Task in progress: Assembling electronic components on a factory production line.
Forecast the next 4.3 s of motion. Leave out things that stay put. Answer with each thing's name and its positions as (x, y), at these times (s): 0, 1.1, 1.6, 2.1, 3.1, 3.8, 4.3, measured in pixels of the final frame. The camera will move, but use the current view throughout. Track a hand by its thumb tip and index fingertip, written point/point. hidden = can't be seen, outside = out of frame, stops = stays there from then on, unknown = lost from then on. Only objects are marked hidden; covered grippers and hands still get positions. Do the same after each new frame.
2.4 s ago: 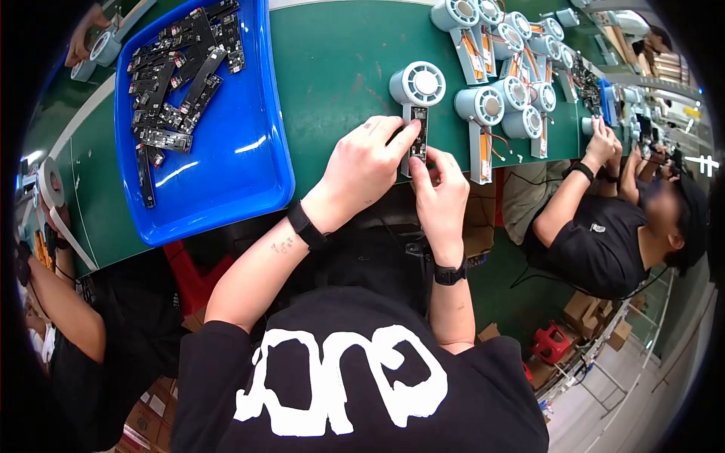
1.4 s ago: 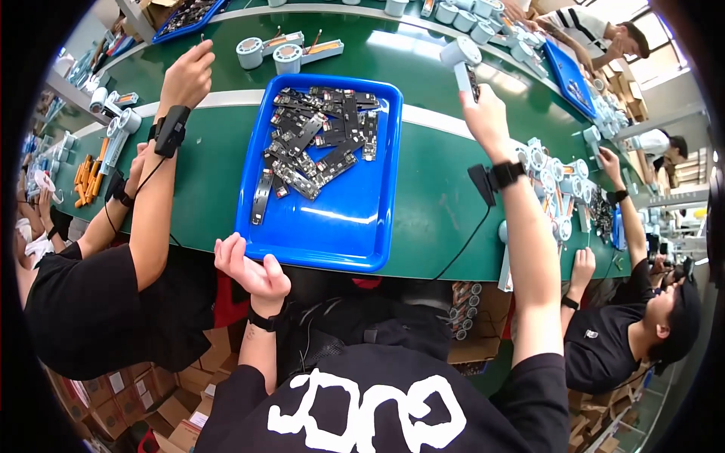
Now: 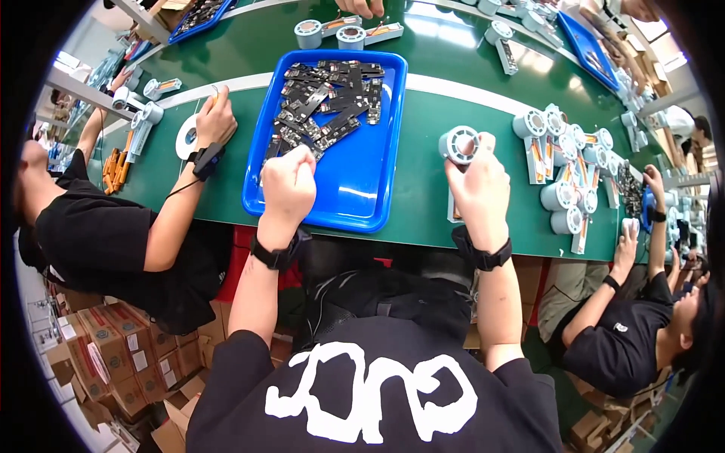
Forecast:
narrow black circuit board: hidden (348, 106) (401, 207) (447, 201) (417, 194) (425, 199) (431, 201)
left hand: (299, 163)/(305, 174) (344, 124)/(348, 115) (401, 185)/(409, 169) (462, 200)/(460, 174) (435, 185)/(436, 179) (425, 188)/(428, 168) (434, 193)/(431, 174)
right hand: (452, 162)/(477, 139) (466, 172)/(462, 161) (448, 167)/(447, 150) (460, 201)/(471, 170) (457, 177)/(459, 170) (447, 177)/(448, 169) (440, 183)/(441, 176)

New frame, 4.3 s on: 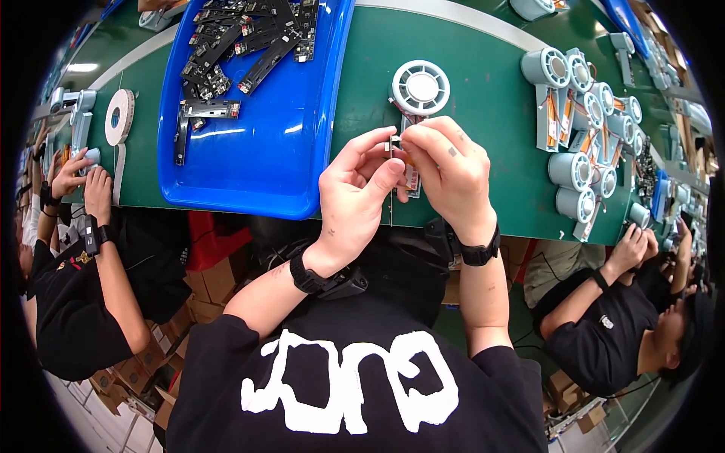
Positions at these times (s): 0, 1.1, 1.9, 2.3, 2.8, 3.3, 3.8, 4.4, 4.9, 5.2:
narrow black circuit board: (392, 170) (389, 163) (393, 153) (396, 153) (393, 149) (449, 161) (474, 149) (454, 167) stops
left hand: (396, 161)/(394, 128) (388, 157)/(395, 131) (395, 156)/(402, 131) (393, 157)/(402, 132) (395, 157)/(400, 129) (413, 158)/(416, 127) (438, 157)/(446, 150) (437, 156)/(442, 144) (439, 149)/(443, 140) (439, 149)/(442, 140)
right hand: (407, 143)/(407, 135) (409, 144)/(410, 137) (408, 144)/(406, 135) (412, 146)/(411, 137) (423, 141)/(424, 121) (436, 169)/(459, 130) (469, 153)/(463, 125) (451, 180)/(459, 139) stops

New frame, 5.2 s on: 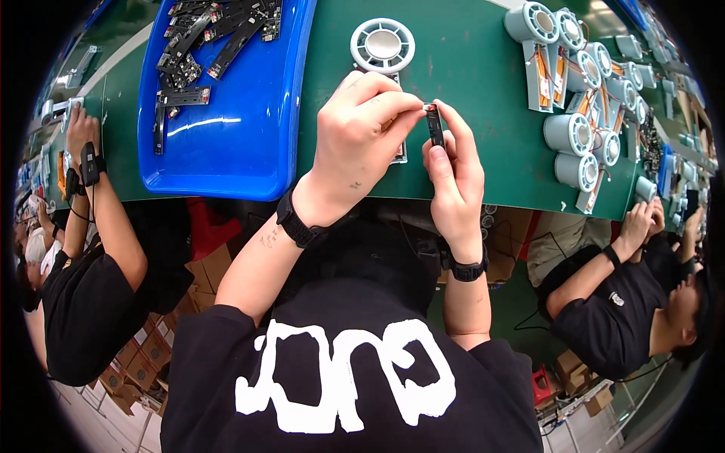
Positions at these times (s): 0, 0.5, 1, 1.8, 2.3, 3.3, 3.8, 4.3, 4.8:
left hand: (417, 112)/(418, 101) (418, 114)/(419, 105) (411, 115)/(415, 105) (409, 122)/(412, 111) (404, 121)/(405, 112) (410, 130)/(410, 116) (404, 122)/(408, 113) (401, 127)/(408, 114) (401, 129)/(408, 112)
right hand: (430, 146)/(437, 103) (426, 147)/(432, 102) (424, 151)/(430, 106) (431, 153)/(428, 111) (420, 155)/(422, 111) (428, 159)/(427, 111) (422, 158)/(427, 111) (427, 158)/(422, 116) (429, 162)/(417, 119)

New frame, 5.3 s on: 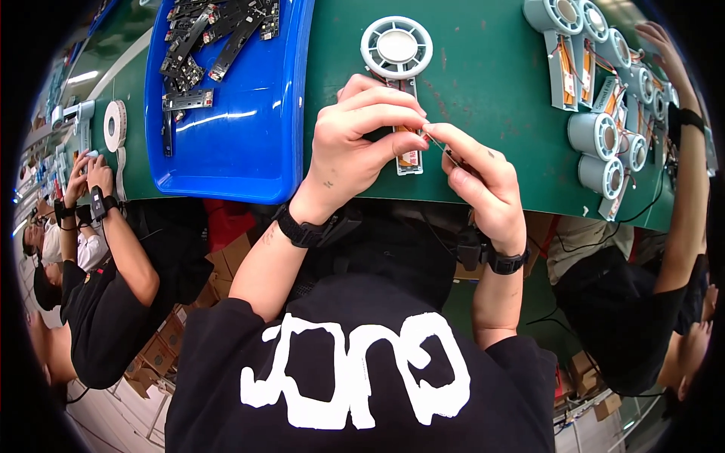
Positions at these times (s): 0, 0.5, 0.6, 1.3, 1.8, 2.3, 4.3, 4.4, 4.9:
narrow black circuit board: (449, 155) (448, 152) (443, 144) (457, 131) (475, 130) (475, 128) (465, 125) (463, 124) (462, 130)
left hand: (418, 143)/(418, 122) (422, 142)/(419, 123) (420, 138)/(419, 119) (389, 110)/(379, 84) (394, 83)/(380, 65) (430, 106)/(433, 85) (440, 112)/(442, 105) (439, 114)/(439, 108) (435, 118)/(444, 100)
right hand: (450, 176)/(426, 121) (452, 174)/(426, 119) (449, 165)/(428, 112) (451, 146)/(458, 102) (474, 132)/(478, 91) (479, 131)/(479, 90) (469, 145)/(461, 99) (465, 146)/(459, 101) (464, 149)/(454, 107)

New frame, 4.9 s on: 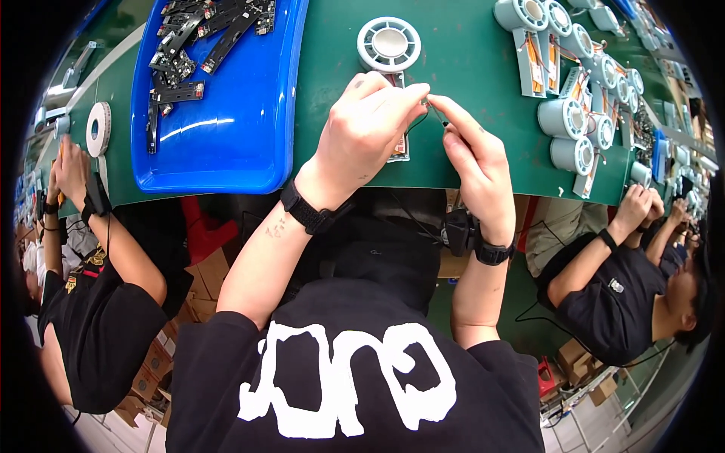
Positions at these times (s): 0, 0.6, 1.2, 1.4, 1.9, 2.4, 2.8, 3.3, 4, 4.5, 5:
narrow black circuit board: (443, 120) (438, 111) (444, 99) (440, 100) (434, 108) (420, 123) (409, 108) (406, 105) (391, 118) (395, 109) (395, 106)
left hand: (418, 110)/(427, 91) (417, 114)/(403, 81) (400, 92)/(388, 75) (400, 92)/(392, 76) (393, 90)/(395, 81) (383, 97)/(389, 83) (380, 100)/(391, 76) (383, 120)/(388, 89) (366, 120)/(378, 81) (358, 132)/(382, 95) (375, 140)/(391, 103)
right hand: (446, 137)/(435, 99) (448, 122)/(426, 91) (453, 89)/(427, 70) (448, 90)/(422, 71) (441, 97)/(419, 79) (418, 113)/(415, 85) (402, 102)/(415, 75) (398, 121)/(409, 88) (382, 112)/(401, 79) (382, 108)/(404, 81) (394, 117)/(407, 87)

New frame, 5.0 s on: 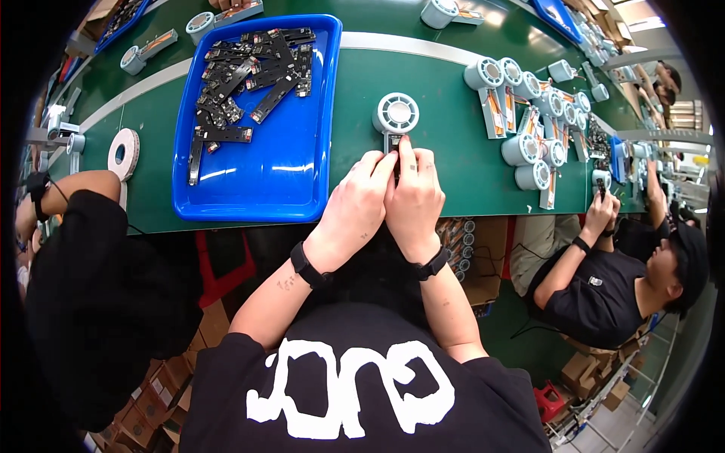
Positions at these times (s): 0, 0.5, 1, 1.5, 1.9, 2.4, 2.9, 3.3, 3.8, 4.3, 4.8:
light blue handheld fan housing: (395, 134) (391, 133) (391, 145) (381, 172) (400, 163) (436, 141) outside outside (492, 6) stops
narrow black circuit board: (397, 159) (396, 164) (401, 168) (393, 204) (385, 197) (423, 169) hidden hidden hidden hidden hidden
light blue handheld fan housing: (216, 20) (216, 20) (216, 20) (216, 20) (216, 20) (216, 20) (216, 20) (216, 20) (394, 0) (410, 123) (402, 141)
left hand: (384, 185)/(394, 156) (381, 186)/(393, 155) (386, 170)/(379, 149) (386, 189)/(393, 163) (385, 192)/(387, 160) (416, 186)/(413, 163) (267, 247)/(275, 243) (257, 272)/(265, 281) (248, 267)/(253, 279) (231, 154)/(230, 144) (224, 146)/(232, 122)
right hand: (395, 167)/(404, 144) (394, 166)/(398, 140) (388, 177)/(410, 150) (381, 221)/(396, 207) (384, 214)/(396, 190) (413, 180)/(428, 149) (443, 10)/(446, 14) (452, 13)/(469, 14) (420, 14)/(408, 4) (413, 149)/(430, 153) (443, 187)/(433, 187)

